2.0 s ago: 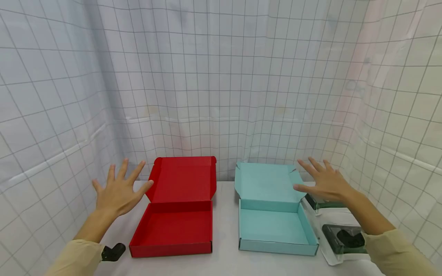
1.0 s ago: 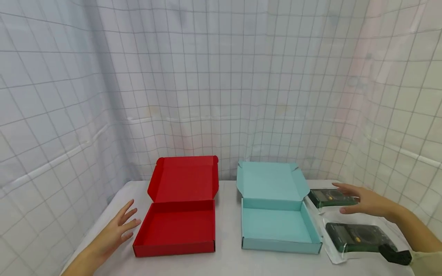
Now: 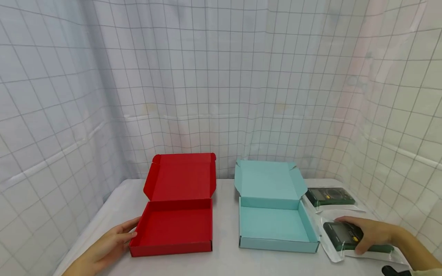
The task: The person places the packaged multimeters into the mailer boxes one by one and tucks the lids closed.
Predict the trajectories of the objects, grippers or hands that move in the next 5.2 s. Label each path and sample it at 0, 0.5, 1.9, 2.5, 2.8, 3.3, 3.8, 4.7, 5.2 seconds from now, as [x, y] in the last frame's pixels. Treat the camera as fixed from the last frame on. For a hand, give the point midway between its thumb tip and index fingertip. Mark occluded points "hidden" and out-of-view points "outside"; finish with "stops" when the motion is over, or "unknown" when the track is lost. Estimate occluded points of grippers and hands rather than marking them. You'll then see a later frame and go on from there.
green multimeter in plastic pouch: [358, 238] [357, 238] [341, 203] [313, 196] [307, 197] [299, 198] [285, 197] [252, 196] [237, 199]
right hand: [337, 233] [335, 232] [319, 198] [293, 192] [286, 193] [278, 194] [264, 193] [232, 193] [216, 198]

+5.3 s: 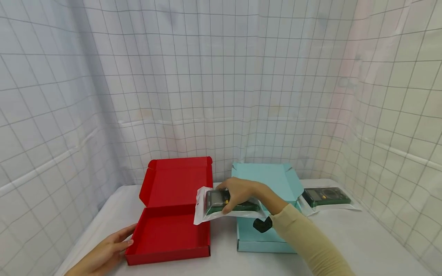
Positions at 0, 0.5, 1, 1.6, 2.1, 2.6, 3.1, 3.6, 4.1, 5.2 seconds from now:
green multimeter in plastic pouch: [231, 202] [212, 207] [192, 217] [178, 226] [175, 226] [170, 230] [175, 234] stops
left hand: [130, 230] [131, 231] [130, 230] [130, 230] [129, 230] [130, 231] [129, 230] [129, 229] [124, 215] [135, 175]
right hand: [211, 203] [194, 210] [174, 218] [159, 228] [159, 231] [151, 233] [156, 232] [159, 227] [172, 207] [206, 166]

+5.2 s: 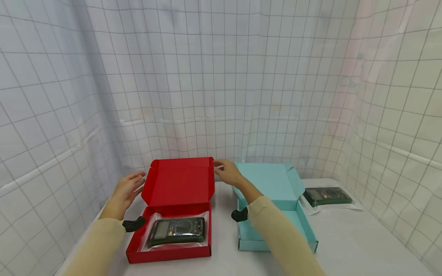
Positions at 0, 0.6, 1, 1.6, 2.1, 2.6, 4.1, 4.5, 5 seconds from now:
red mailer box: [175, 211] [175, 211] [175, 212] [174, 213] [172, 216] [171, 217] [170, 217] [169, 217] [167, 220]
left hand: [137, 174] [142, 178] [143, 178] [142, 178] [141, 180] [139, 182] [136, 188] [133, 188] [132, 192]
right hand: [207, 166] [202, 175] [201, 175] [199, 175] [201, 175] [200, 175] [199, 181] [199, 184] [199, 187]

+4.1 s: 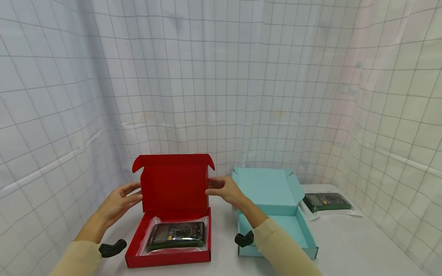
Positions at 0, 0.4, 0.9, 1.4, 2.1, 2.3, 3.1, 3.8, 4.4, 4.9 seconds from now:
red mailer box: [174, 213] [173, 213] [172, 214] [172, 214] [172, 217] [172, 217] [170, 219] [168, 221] [168, 228] [169, 232]
left hand: [137, 190] [134, 190] [133, 194] [132, 200] [134, 209] [135, 210] [120, 199] [123, 216] [124, 221] [125, 224]
right hand: [199, 184] [200, 187] [200, 190] [201, 193] [200, 203] [199, 205] [201, 199] [201, 211] [201, 215] [201, 219]

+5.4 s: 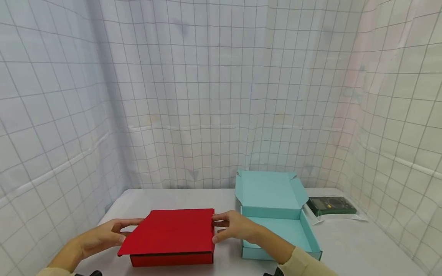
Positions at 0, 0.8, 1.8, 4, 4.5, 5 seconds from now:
left hand: [132, 228] [131, 234] [131, 237] unknown
right hand: [204, 226] [204, 235] [195, 238] stops

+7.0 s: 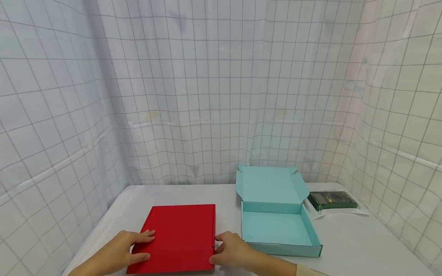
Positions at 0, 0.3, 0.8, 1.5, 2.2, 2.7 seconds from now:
right hand: [205, 250] [204, 256] [204, 256] [204, 258] [196, 247] [195, 246]

